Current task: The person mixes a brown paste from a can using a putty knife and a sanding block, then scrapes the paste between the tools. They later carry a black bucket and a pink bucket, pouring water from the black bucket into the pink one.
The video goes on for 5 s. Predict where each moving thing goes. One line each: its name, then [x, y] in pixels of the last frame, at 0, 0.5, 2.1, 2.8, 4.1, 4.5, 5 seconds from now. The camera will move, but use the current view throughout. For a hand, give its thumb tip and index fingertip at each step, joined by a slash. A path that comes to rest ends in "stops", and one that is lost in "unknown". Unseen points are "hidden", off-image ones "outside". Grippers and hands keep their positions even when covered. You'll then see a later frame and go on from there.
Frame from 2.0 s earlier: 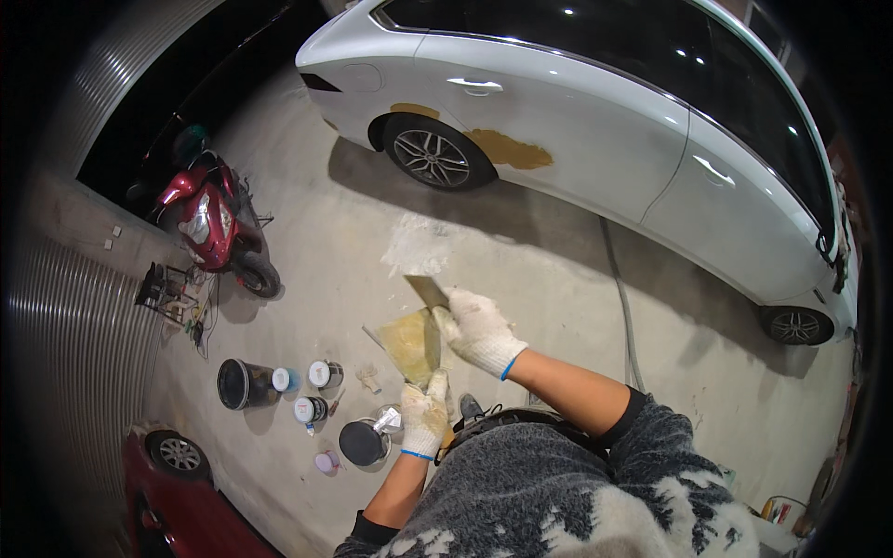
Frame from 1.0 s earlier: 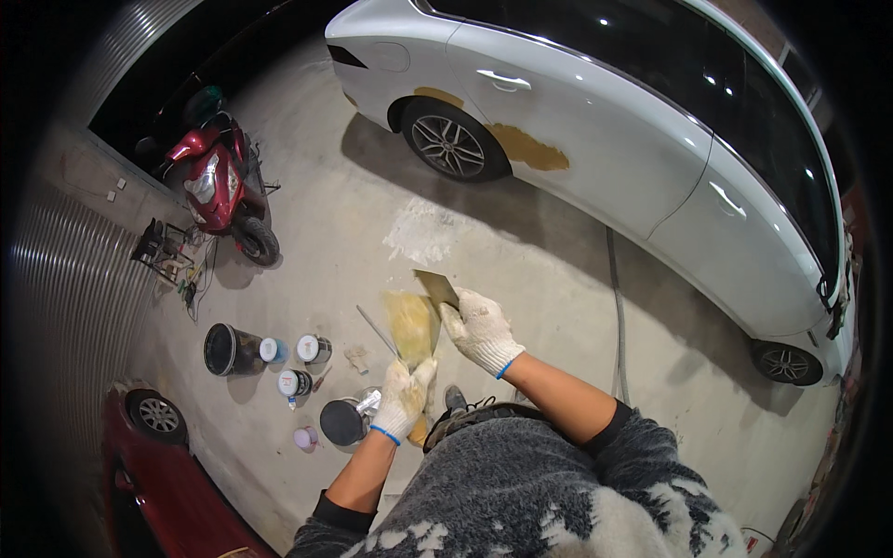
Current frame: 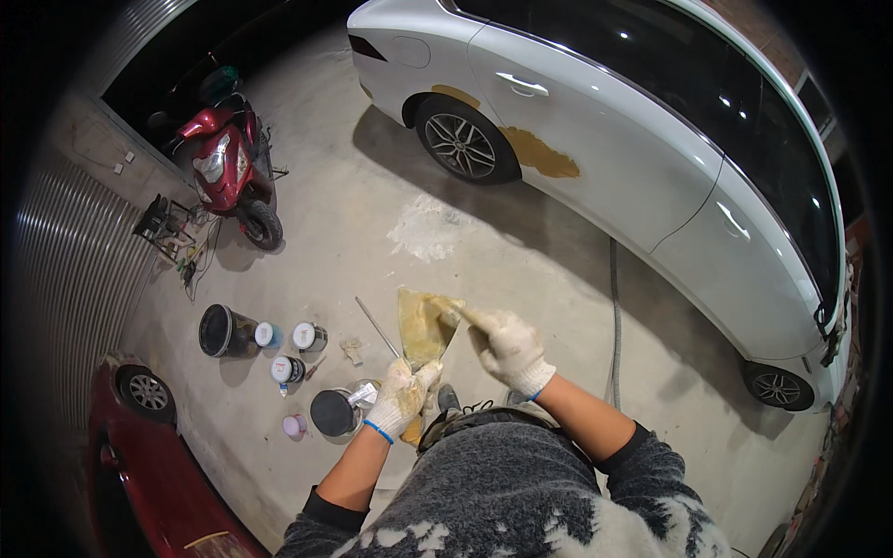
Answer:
wide putty knife with handle: [423, 331] [427, 347] [428, 315] [438, 326] [487, 316] [500, 317] [433, 269]
flat rectangular scraper: [455, 308] [435, 317] [499, 287] [494, 278] [556, 246] [533, 282] [514, 308]
left hand: [439, 367]/[437, 376] [446, 372]/[447, 369] [436, 345]/[430, 352] [439, 353]/[436, 353] [451, 351]/[464, 294] [472, 370]/[484, 312] [416, 324]/[415, 265]
right hand: [472, 337]/[463, 320] [451, 345]/[445, 327] [497, 295]/[504, 290] [491, 292]/[498, 284] [558, 266]/[570, 254] [521, 309]/[527, 273] [532, 312]/[533, 291]

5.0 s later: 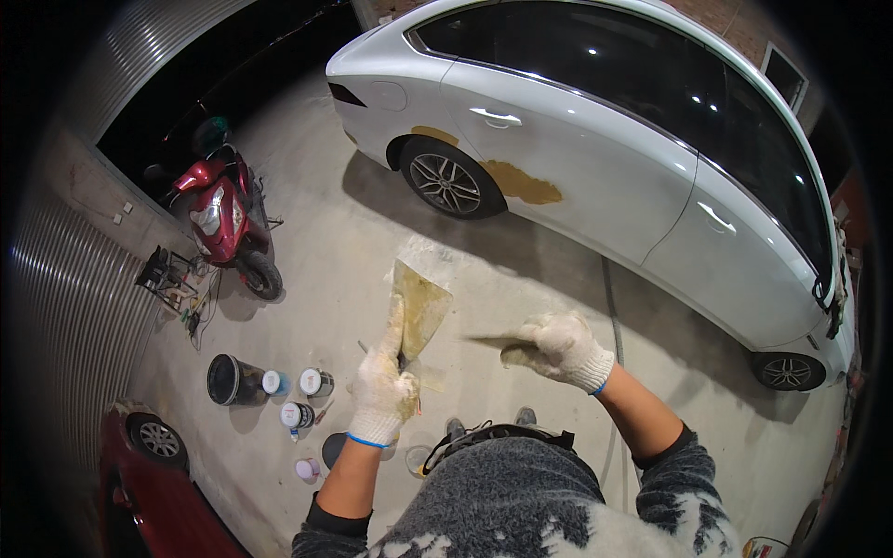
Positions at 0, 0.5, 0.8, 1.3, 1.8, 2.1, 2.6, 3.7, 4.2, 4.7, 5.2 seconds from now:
wide putty knife with handle: [420, 311] [489, 345] [482, 341] [479, 303] [478, 311] [456, 304] [452, 301] [435, 297] [477, 330] [461, 334] [463, 329]
flat rectangular scraper: [497, 340] [501, 284] [497, 299] [547, 276] [520, 267] [515, 263] [519, 253] [486, 255] [496, 273] [500, 251] [495, 260]
left hand: [409, 363]/[403, 309] [483, 394]/[479, 341] [479, 374]/[469, 326] [481, 361]/[450, 298] [483, 370]/[457, 307] [473, 357]/[434, 302] [455, 347]/[438, 297] [440, 347]/[406, 291] [462, 376]/[478, 339] [450, 365]/[458, 321] [452, 366]/[432, 307]
right hand: [514, 342]/[513, 323] [509, 317]/[493, 272] [490, 314]/[475, 274] [513, 290]/[506, 257] [505, 297]/[471, 251] [473, 283]/[467, 252] [511, 271]/[497, 220] [479, 295]/[463, 248] [489, 288]/[474, 249] [509, 250]/[499, 214] [510, 265]/[508, 230]

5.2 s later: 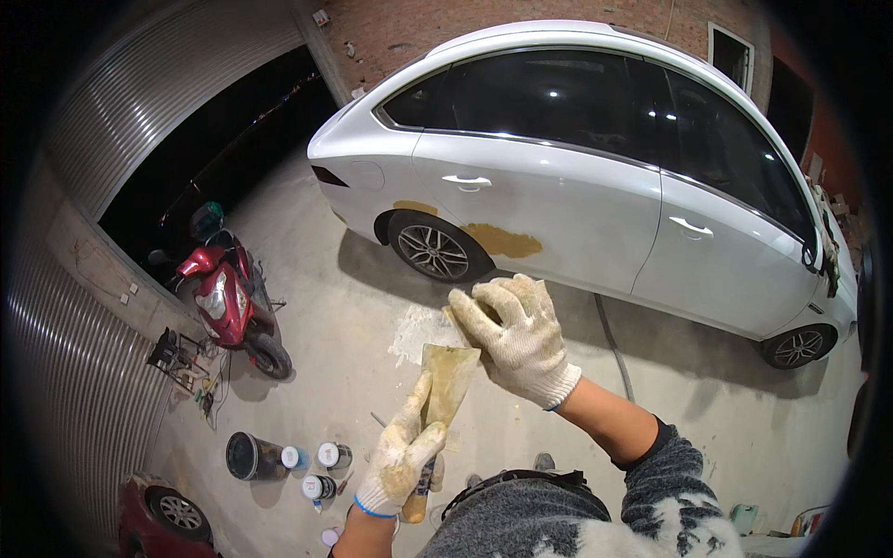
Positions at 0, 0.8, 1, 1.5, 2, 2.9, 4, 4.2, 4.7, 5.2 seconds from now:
wide putty knife with handle: [445, 389] [504, 405] [510, 407] [508, 406] [464, 403] [417, 417] [442, 436] [429, 431] [394, 417] [331, 395]
flat rectangular scraper: [459, 328] [559, 420] [564, 427] [569, 419] [531, 421] [464, 395] [469, 417] [470, 423] [473, 451] [476, 456]
left hand: [437, 421]/[417, 374] [491, 447]/[482, 393] [497, 446]/[490, 393] [493, 445]/[486, 387] [456, 439]/[478, 403] [430, 435]/[416, 423] [440, 452]/[447, 416] [439, 452]/[436, 435] [439, 441]/[432, 428] [393, 410]/[396, 416]
right hand: [474, 329]/[465, 301] [496, 340]/[478, 351] [502, 345]/[480, 358] [493, 340]/[484, 356] [485, 396]/[480, 373] [447, 380]/[434, 364] [469, 436]/[470, 430] [471, 410]/[471, 404] [452, 403]/[453, 387] [461, 429]/[464, 421]

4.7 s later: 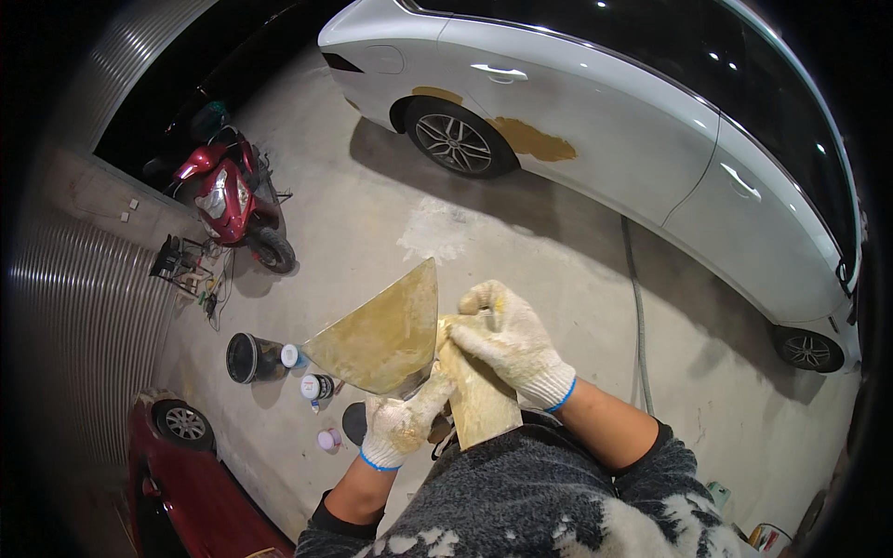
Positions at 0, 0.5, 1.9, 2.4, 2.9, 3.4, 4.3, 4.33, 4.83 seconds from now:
wide putty knife with handle: [386, 339] [316, 306] [405, 304] [405, 297] [410, 303] [411, 332] [460, 368] [448, 369] [424, 447]
flat rectangular scraper: [479, 391] [487, 390] [466, 301] [476, 291] [494, 314] [492, 337] [550, 317] [544, 307] [429, 357]
left hand: [439, 374]/[433, 355] [387, 331]/[389, 338] [445, 361]/[444, 366] [446, 354]/[444, 362] [419, 316]/[422, 308] [434, 332]/[427, 325] [417, 422]/[427, 419] [408, 422]/[418, 422] [395, 465]/[409, 463]
right hand: [460, 327]/[463, 306] [468, 362]/[472, 348] [454, 334]/[443, 304] [469, 326]/[450, 297] [479, 295]/[476, 273] [483, 316]/[476, 293] [422, 369]/[428, 365] [418, 366]/[423, 362] [383, 440]/[364, 418]

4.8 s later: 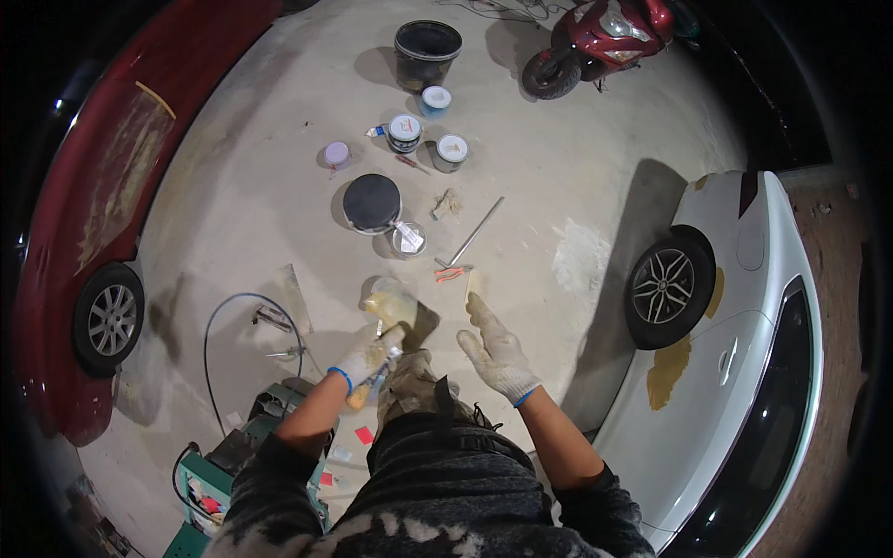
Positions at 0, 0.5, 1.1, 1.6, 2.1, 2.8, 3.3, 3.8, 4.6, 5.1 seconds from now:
wide putty knife with handle: [388, 310] [369, 257] stops
white work gloves: hidden hidden hidden [625, 401] [542, 240] [590, 285] [575, 271] [454, 278] [372, 185] [383, 199]
left hand: [405, 330]/[403, 338] [307, 263]/[295, 257] [542, 341]/[555, 350] [347, 254]/[365, 252] [569, 238]/[588, 244] [677, 366]/[721, 278] [654, 277]/[628, 296] [469, 183]/[449, 201] [379, 170]/[359, 152] [347, 324]/[340, 322]
right hand: [462, 336]/[477, 295] [511, 347]/[515, 336] [556, 333]/[540, 348] [642, 387]/[633, 379] [607, 288]/[588, 256] [701, 378]/[691, 327] [693, 367]/[637, 290] [508, 348]/[493, 340] [526, 428]/[521, 423] [485, 467]/[480, 463]

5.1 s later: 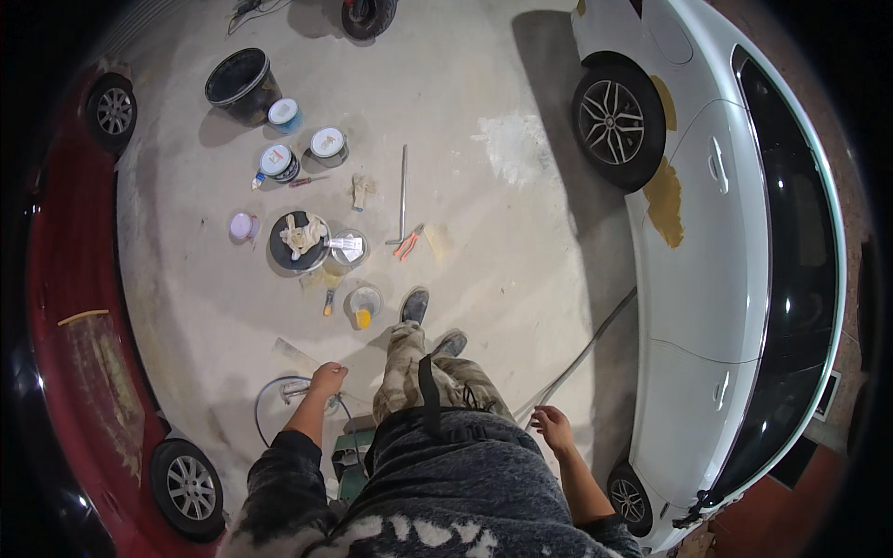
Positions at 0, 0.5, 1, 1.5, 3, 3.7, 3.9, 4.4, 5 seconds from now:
left hand: [346, 367]/[341, 368] [346, 358]/[345, 359] [358, 405]/[355, 406] [534, 467]/[574, 436] outside outside/[682, 555] outside/[681, 552] [689, 554]/[675, 554] [689, 546]/[677, 553]
right hand: [539, 411]/[534, 408] [535, 408]/[530, 407] [534, 423]/[531, 419] [502, 418]/[508, 407] outside outside outside outside [715, 503]/[711, 510]

